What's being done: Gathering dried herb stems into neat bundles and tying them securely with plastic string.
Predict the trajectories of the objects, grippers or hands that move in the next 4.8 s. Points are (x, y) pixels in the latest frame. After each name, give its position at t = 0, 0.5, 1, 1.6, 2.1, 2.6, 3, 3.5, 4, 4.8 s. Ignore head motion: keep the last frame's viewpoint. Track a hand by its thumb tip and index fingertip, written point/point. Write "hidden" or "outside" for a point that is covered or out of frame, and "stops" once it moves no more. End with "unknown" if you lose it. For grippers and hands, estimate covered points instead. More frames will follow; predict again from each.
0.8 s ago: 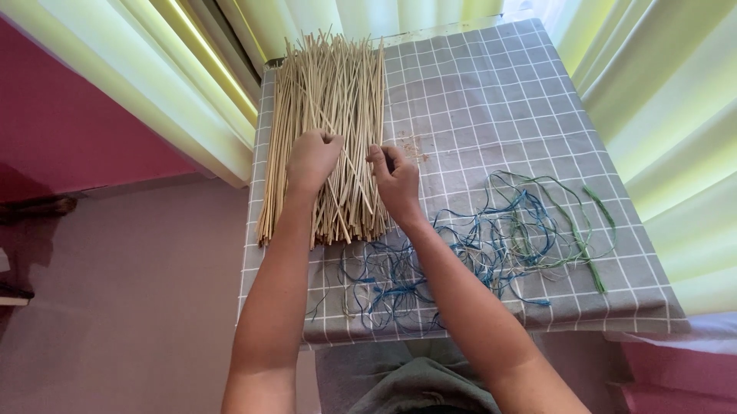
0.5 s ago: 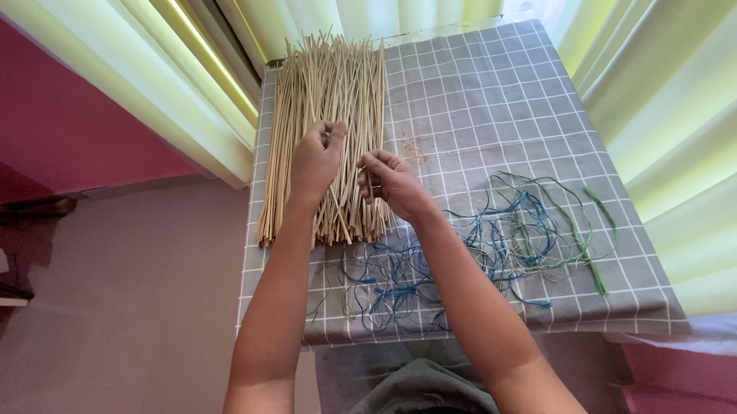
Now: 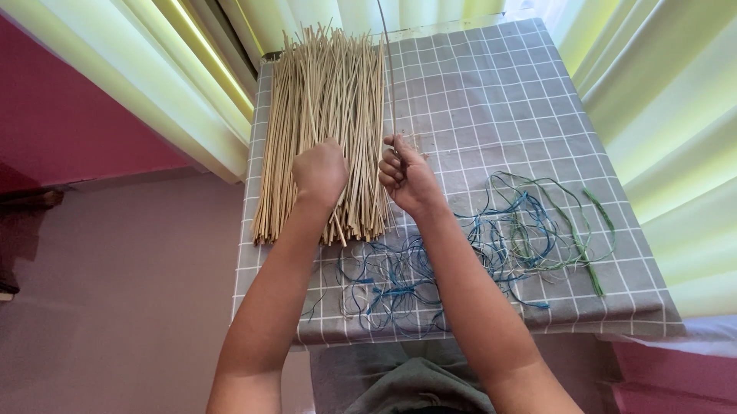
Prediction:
small bunch of dried herb stems: (389, 78) (397, 78) (398, 78) (360, 94) (348, 101) (381, 83) (383, 87) (339, 122) (210, 110) (382, 84)
left hand: (338, 162)/(331, 166) (334, 153)/(330, 158) (351, 165)/(341, 171) (345, 147)/(342, 153) (350, 138)/(353, 148) (329, 163)/(320, 170) (315, 135)/(318, 144) (333, 116)/(344, 119) (241, 91)/(273, 124) (359, 93)/(365, 92)
right hand: (399, 135)/(386, 140) (397, 135)/(383, 137) (399, 135)/(384, 134) (369, 149)/(363, 153) (360, 160)/(358, 163) (384, 144)/(378, 145) (376, 150)/(367, 147) (360, 159)/(353, 172) (386, 125)/(357, 138) (404, 136)/(397, 144)

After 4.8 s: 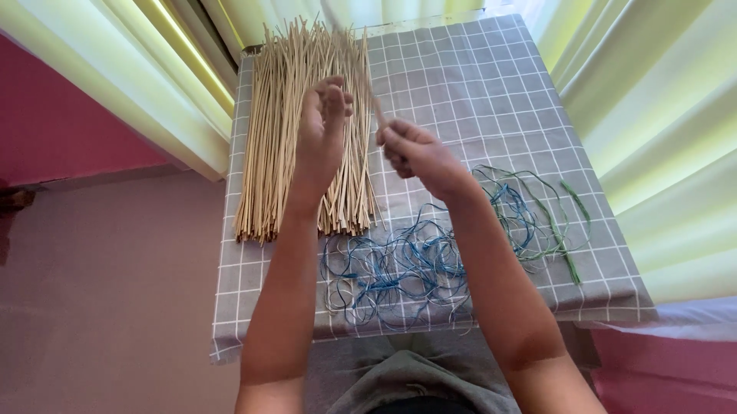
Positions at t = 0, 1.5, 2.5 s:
small bunch of dried herb stems: (364, 78) (416, 63) (417, 69)
left hand: (339, 86)/(347, 86) (328, 130)/(329, 136) (377, 173)/(362, 167)
right hand: (387, 131)/(379, 139) (415, 117)/(407, 123) (408, 118)/(402, 133)

